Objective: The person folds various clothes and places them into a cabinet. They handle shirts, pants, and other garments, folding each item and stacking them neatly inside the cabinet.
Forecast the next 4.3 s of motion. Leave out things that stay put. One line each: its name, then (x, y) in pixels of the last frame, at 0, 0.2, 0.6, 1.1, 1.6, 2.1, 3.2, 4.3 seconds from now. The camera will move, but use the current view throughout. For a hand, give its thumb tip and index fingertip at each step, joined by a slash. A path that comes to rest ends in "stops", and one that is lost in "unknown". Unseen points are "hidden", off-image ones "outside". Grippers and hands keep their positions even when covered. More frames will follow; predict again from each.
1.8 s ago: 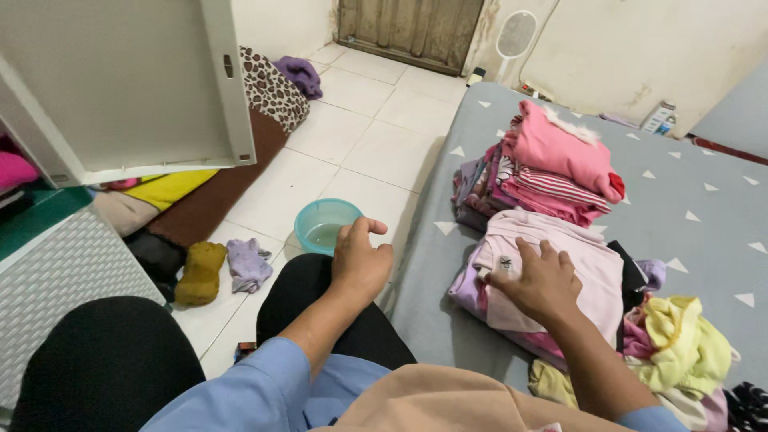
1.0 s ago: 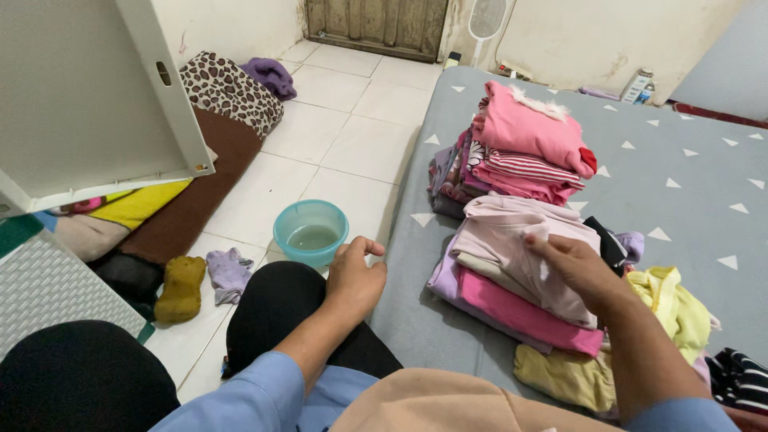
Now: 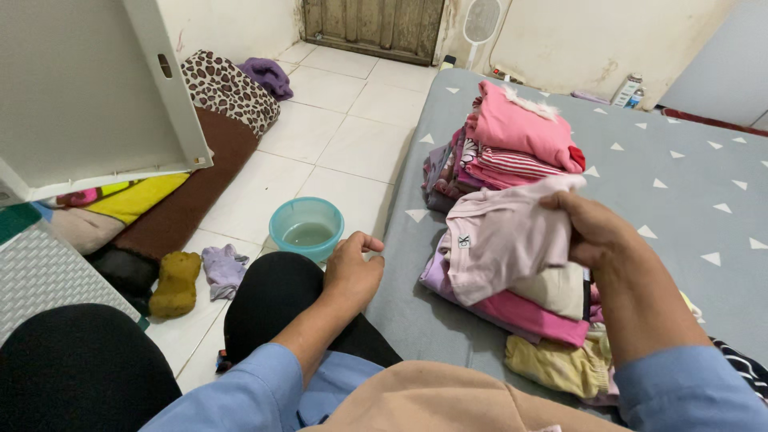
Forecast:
pale pink shirt: (510, 238) (512, 172) (514, 246) (511, 213) (519, 234) (528, 216) (503, 233) (478, 243)
stack of beige, pink and lilac clothes: (522, 302) (522, 302) (522, 302) (522, 302) (522, 302) (522, 302) (497, 297) (484, 311)
left hand: (379, 260)/(377, 249) (378, 259)/(376, 247) (376, 257)/(376, 248) (381, 261)/(380, 251) (378, 262)/(378, 254) (377, 261)/(379, 253) (464, 238)/(440, 245) (448, 255)/(452, 263)
right hand: (543, 203)/(532, 203) (567, 154)/(553, 150) (566, 247)/(567, 249) (545, 188)/(530, 188) (559, 245)/(603, 228) (520, 259)/(504, 228) (538, 269)/(547, 242) (523, 249)/(505, 269)

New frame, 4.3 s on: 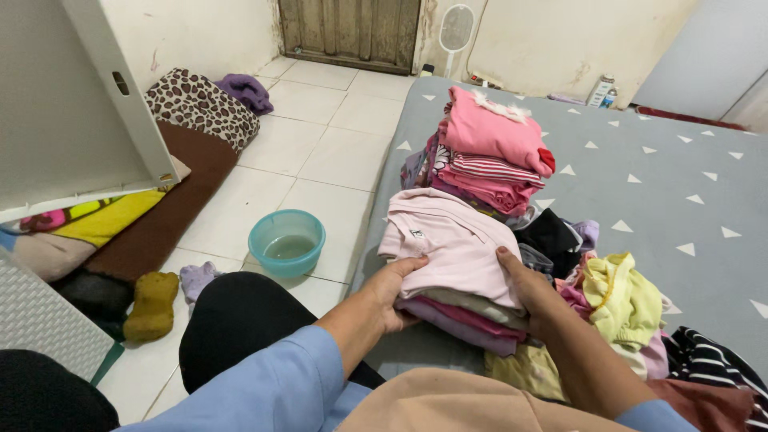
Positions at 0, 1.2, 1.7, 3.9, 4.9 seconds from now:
pale pink shirt: (454, 244) outside outside hidden hidden
stack of beige, pink and lilac clothes: (458, 312) outside outside hidden hidden
left hand: (424, 257)/(430, 265) outside unknown
right hand: (499, 249)/(484, 269) (101, 230)/(86, 253) outside (375, 286)/(373, 264) (427, 326)/(433, 293)

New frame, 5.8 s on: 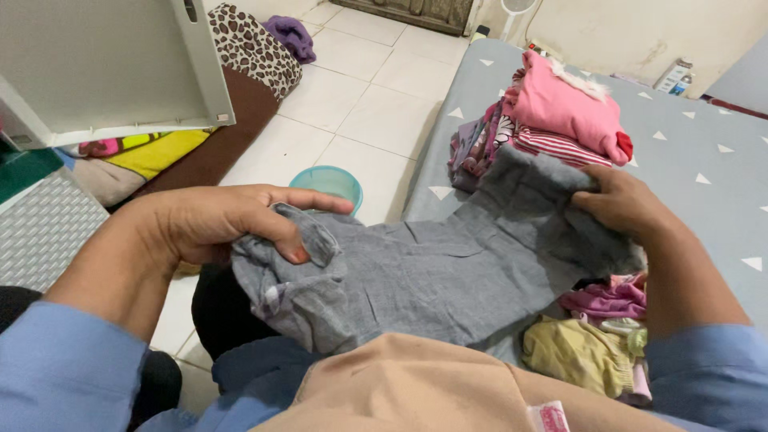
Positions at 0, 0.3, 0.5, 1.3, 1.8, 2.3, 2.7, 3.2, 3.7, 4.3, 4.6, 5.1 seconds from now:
gray pants: (438, 270) (440, 274) (465, 265) (493, 260) (459, 266) (476, 274) (398, 237) outside outside outside stops
left hand: (302, 253)/(347, 215) (317, 228)/(344, 253) (420, 175)/(443, 210) (412, 253)/(411, 264) (427, 195)/(425, 209) (456, 273)/(427, 295) (361, 205)/(350, 228) outside outside outside outside unknown
right hand: (571, 200)/(574, 177) (439, 337)/(410, 276) (418, 300)/(400, 295) (403, 329)/(423, 242) (507, 262)/(493, 231) (498, 243)/(516, 240) (426, 215)/(417, 230) outside outside outside outside outside

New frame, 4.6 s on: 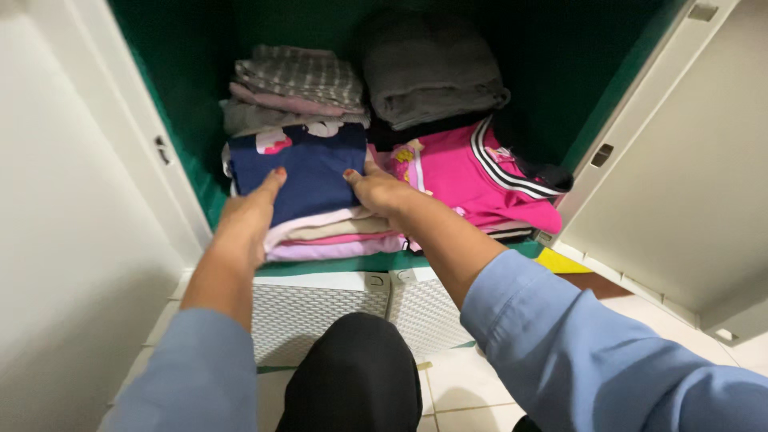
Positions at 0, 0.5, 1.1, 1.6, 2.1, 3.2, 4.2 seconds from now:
pale pink shirt: (314, 221) (406, 143) (477, 159) stops
stack of beige, pink and lilac clothes: (330, 238) (414, 161) (469, 176) (462, 171) stops
navy shirt with cartoon print: (306, 170) (379, 81) (489, 109) (482, 108) stops
left hand: (279, 170)/(260, 198) (353, 87)/(368, 89) (462, 110)/(429, 124) (439, 108)/(378, 68) (693, 225)/(715, 200) outside outside
right hand: (344, 169)/(351, 166) (442, 76)/(453, 51) (514, 211)/(536, 151) (503, 206)/(523, 139) (677, 306)/(685, 257) outside outside

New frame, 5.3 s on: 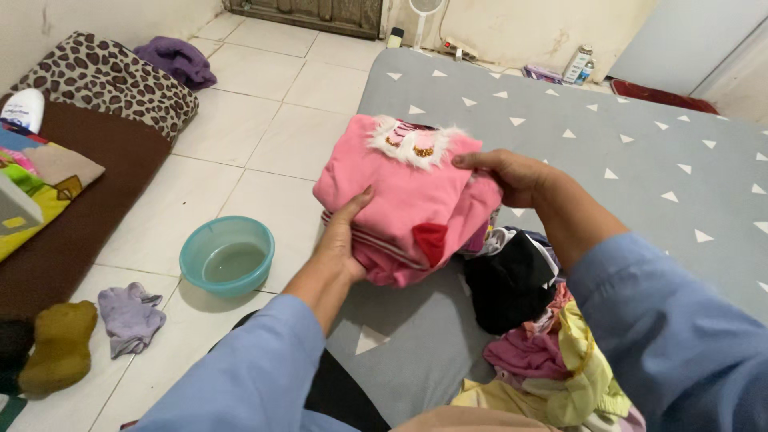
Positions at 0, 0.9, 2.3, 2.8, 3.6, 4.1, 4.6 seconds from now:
coral pink clothes stack with furry patch: (406, 194) outside hidden hidden hidden hidden hidden
clothes stack with pink-purple plaid top: (482, 236) (482, 236) (482, 236) (482, 236) (482, 236) (446, 199) (457, 181)
left hand: (369, 192)/(377, 207) outside unknown
right hand: (455, 160)/(443, 165) outside unknown

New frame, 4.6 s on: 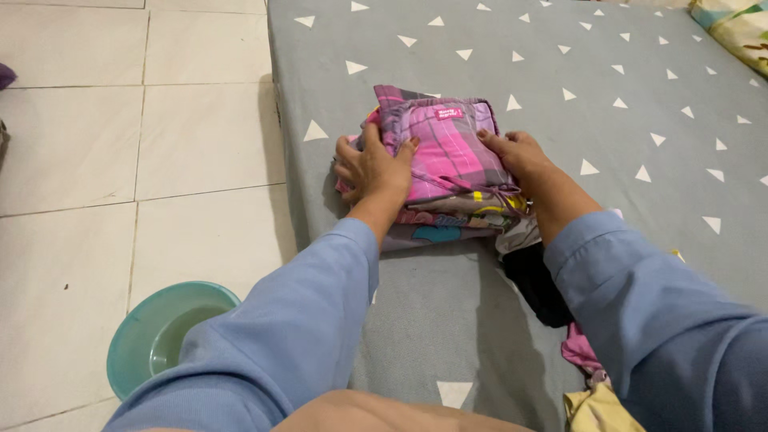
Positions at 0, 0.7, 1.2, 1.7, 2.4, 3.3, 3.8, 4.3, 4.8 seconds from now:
clothes stack with pink-purple plaid top: (442, 162) (398, 249) hidden hidden hidden hidden hidden hidden hidden
left hand: (416, 145)/(376, 127) (318, 218)/(353, 243) unknown
right hand: (482, 134)/(493, 141) (457, 203)/(431, 241) unknown

